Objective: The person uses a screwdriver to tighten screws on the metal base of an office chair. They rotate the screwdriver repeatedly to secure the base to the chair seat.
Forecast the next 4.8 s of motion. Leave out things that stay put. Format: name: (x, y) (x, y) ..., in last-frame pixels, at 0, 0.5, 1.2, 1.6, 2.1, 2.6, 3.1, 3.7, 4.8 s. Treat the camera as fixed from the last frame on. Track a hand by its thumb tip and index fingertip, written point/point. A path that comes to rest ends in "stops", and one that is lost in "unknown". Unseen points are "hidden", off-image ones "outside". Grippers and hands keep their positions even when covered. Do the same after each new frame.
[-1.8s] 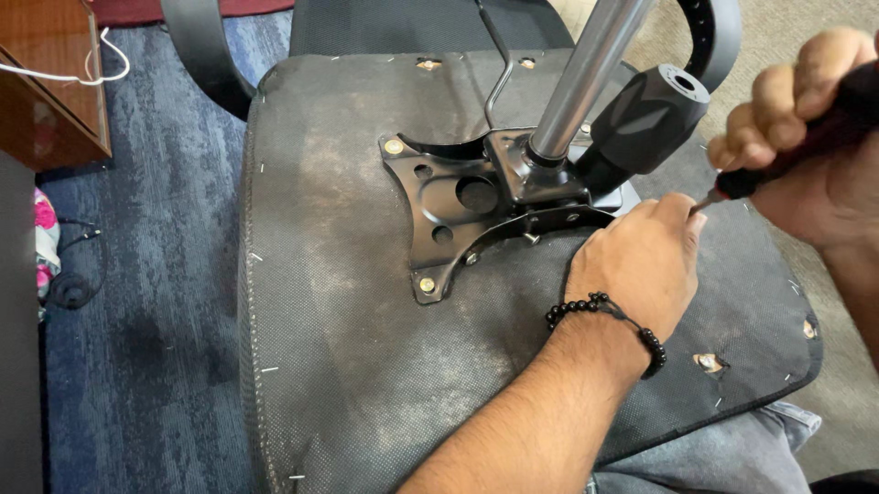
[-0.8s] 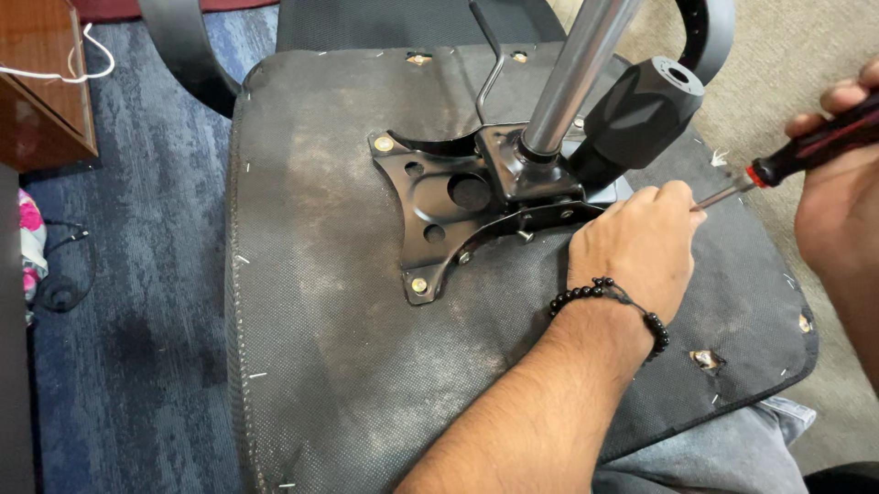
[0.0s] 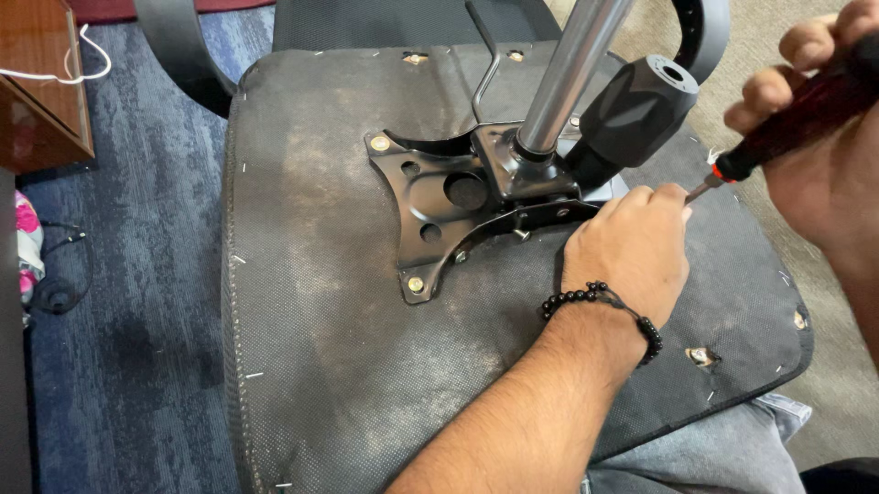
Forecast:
red and black screwdriver: (777, 134) (782, 154) (778, 149) (770, 127) (767, 147) (770, 136) (765, 120) stops
left hand: (686, 213)/(673, 208) (690, 215)/(678, 210) (689, 213)/(675, 212) (688, 210)/(669, 217) (699, 204)/(673, 214) (701, 204)/(675, 214) (692, 205)/(673, 204) stops
right hand: (876, 46)/(845, 91) (876, 43)/(849, 85) outside/(823, 120) outside/(807, 103) (852, 50)/(811, 102) (866, 46)/(795, 102) outside/(778, 109) outside/(779, 104) outside/(797, 110)

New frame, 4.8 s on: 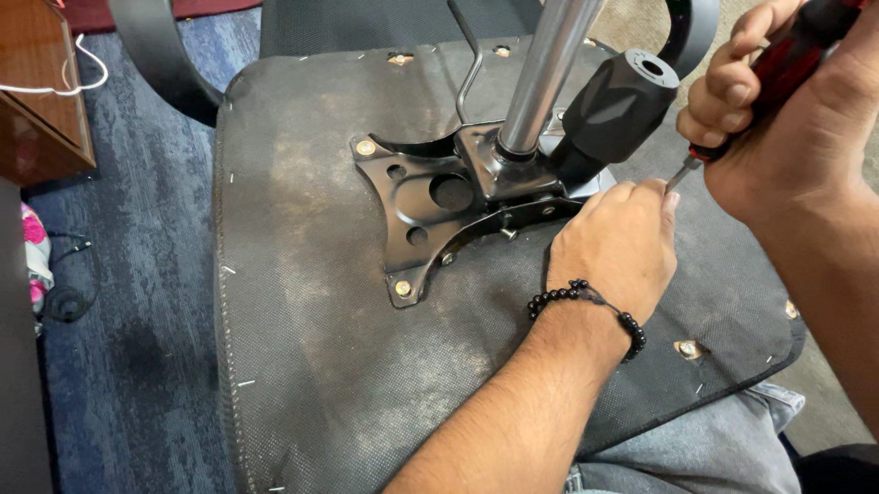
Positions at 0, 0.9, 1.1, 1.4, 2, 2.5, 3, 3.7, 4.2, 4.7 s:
red and black screwdriver: (753, 110) (757, 148) (763, 145) (760, 130) (768, 133) (776, 137) (770, 134) (766, 135) (765, 132) (772, 123)
left hand: (674, 200)/(658, 202) (690, 199)/(664, 207) (691, 197)/(667, 207) (687, 195)/(666, 205) (694, 190)/(678, 195) (697, 194)/(675, 199) (694, 191)/(672, 201) (690, 191)/(669, 201) stops
right hand: (871, 40)/(786, 100) (839, 52)/(803, 107) (840, 57)/(804, 101) (841, 50)/(801, 91) (858, 42)/(802, 103) outside/(811, 103) outside/(798, 109) outside/(793, 108) (873, 45)/(795, 105) (852, 36)/(820, 88)

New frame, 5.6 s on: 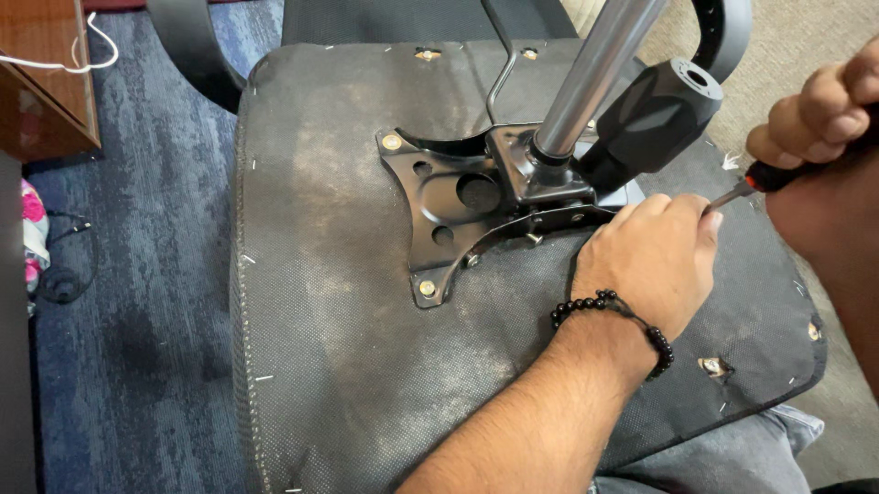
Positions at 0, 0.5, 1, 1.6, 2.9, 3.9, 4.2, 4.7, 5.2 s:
red and black screwdriver: (805, 159) (800, 150) (814, 158) (793, 169) (804, 326) (849, 207) (788, 226) (711, 185) (595, 221)
left hand: (717, 220)/(696, 220) (710, 215)/(693, 217) (714, 220)/(691, 223) (727, 218)/(694, 228) (750, 260)/(686, 243) (713, 242)/(673, 182) (662, 252)/(620, 195) (509, 236)/(455, 166) (501, 229)/(489, 220)
right hand: (875, 75)/(861, 133) outside/(838, 146) outside/(849, 124) outside/(809, 143) outside/(831, 280) outside (854, 238)/outside (757, 202)/(787, 137) (595, 204)/(598, 176)

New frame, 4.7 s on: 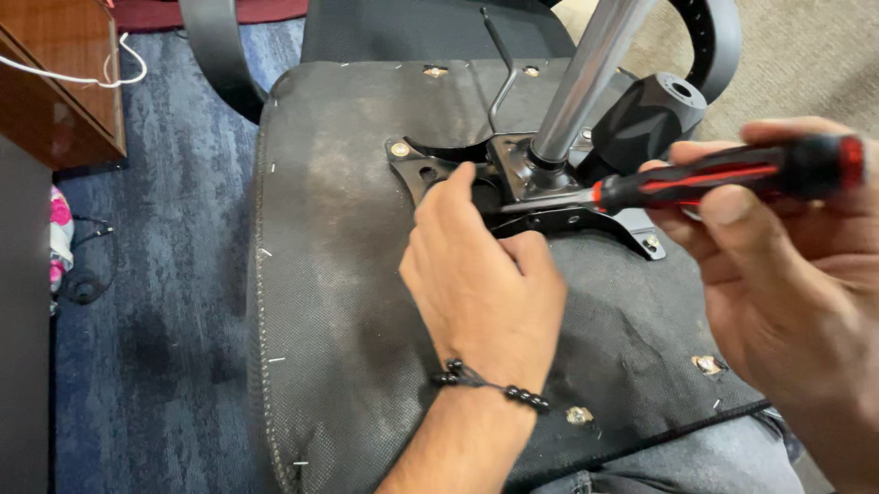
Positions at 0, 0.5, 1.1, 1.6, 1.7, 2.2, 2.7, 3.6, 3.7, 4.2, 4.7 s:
red and black screwdriver: (694, 184) (590, 219) (569, 251) (581, 251) (580, 249) (581, 230) (599, 250) (589, 247) (589, 245) (587, 260) (598, 261)
left hand: (509, 233)/(460, 168) (503, 227)/(491, 220) (493, 191)/(491, 231) (499, 196)/(486, 198) (501, 204)/(487, 185) (516, 241)/(489, 166) (581, 251)/(509, 141) (564, 219)/(501, 163) (560, 220)/(501, 164) (550, 215)/(503, 167) (554, 216)/(507, 163)
right hand: (735, 198)/(760, 139) (589, 203)/(592, 178) (548, 281)/(586, 224) (643, 275)/(656, 281) (650, 234)/(651, 292) (664, 184)/(614, 211) (627, 279)/(611, 232) (630, 220)/(638, 259) (630, 212)/(641, 265) (607, 252)/(638, 295) (653, 291)/(638, 247)

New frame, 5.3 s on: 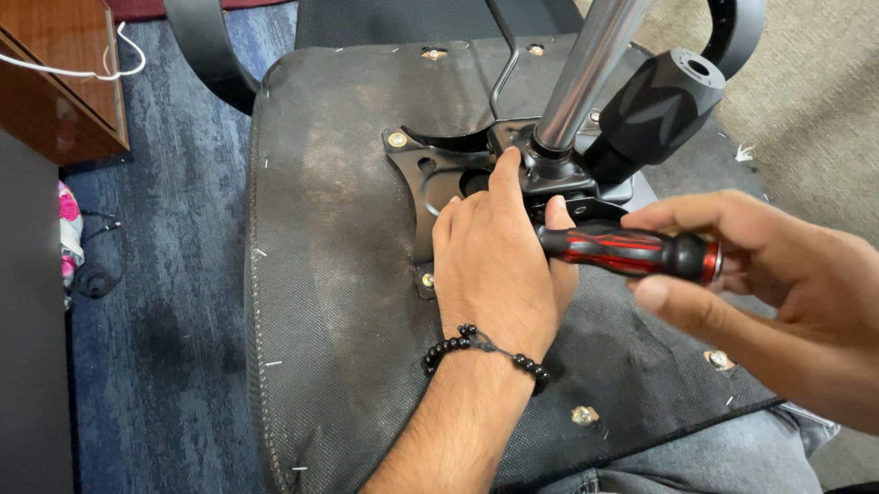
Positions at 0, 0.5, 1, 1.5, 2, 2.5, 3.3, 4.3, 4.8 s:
red and black screwdriver: (608, 248) (606, 229) (606, 259) (600, 250) (601, 242) (603, 242) (601, 233) (602, 218) (601, 221)
left hand: (559, 208)/(509, 154) (558, 206)/(509, 155) (558, 207)/(508, 155) (558, 206)/(509, 152) (559, 206)/(512, 154) (557, 206)/(510, 155) (558, 207)/(508, 155) (565, 233)/(508, 155) (563, 237)/(507, 157)
right hand: (660, 282)/(643, 239) (683, 245)/(649, 203) (675, 223)/(645, 263) (652, 230)/(641, 260) (678, 223)/(672, 284) (671, 238)/(655, 208) (668, 191)/(642, 243) (673, 181)/(657, 227) (676, 200)/(665, 181)

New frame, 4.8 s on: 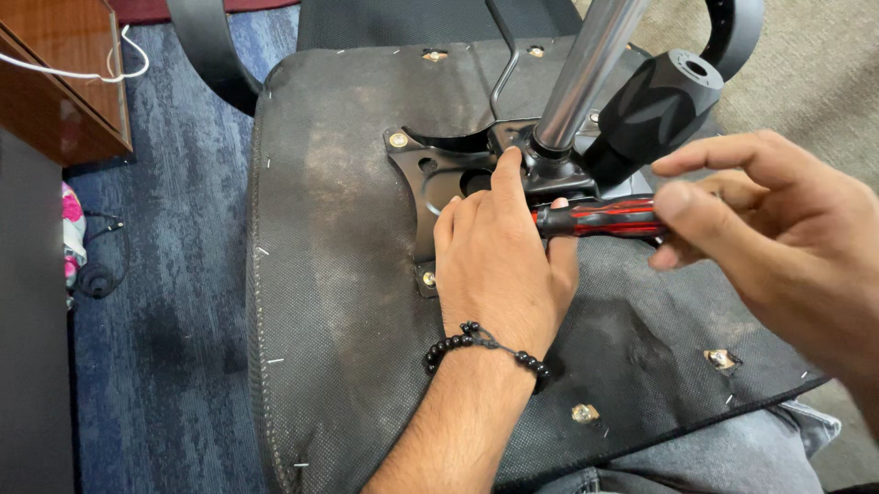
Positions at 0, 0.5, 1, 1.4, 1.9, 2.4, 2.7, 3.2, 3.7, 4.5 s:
red and black screwdriver: (602, 218) (605, 242) (609, 230) (611, 231) (608, 203) (612, 246) stops
left hand: (563, 234)/(508, 155) (563, 207)/(509, 151) (566, 209)/(511, 152) (564, 207)/(510, 152) (571, 229)/(509, 153) (562, 208)/(511, 153) stops
right hand: (676, 196)/(665, 178) (667, 211)/(655, 265) (692, 195)/(666, 249) (666, 254)/(651, 215) (678, 199)/(656, 170) (698, 233)/(688, 259) (698, 223)/(677, 257) (698, 208)/(694, 275) (670, 277)/(655, 230) (688, 267)/(664, 239)

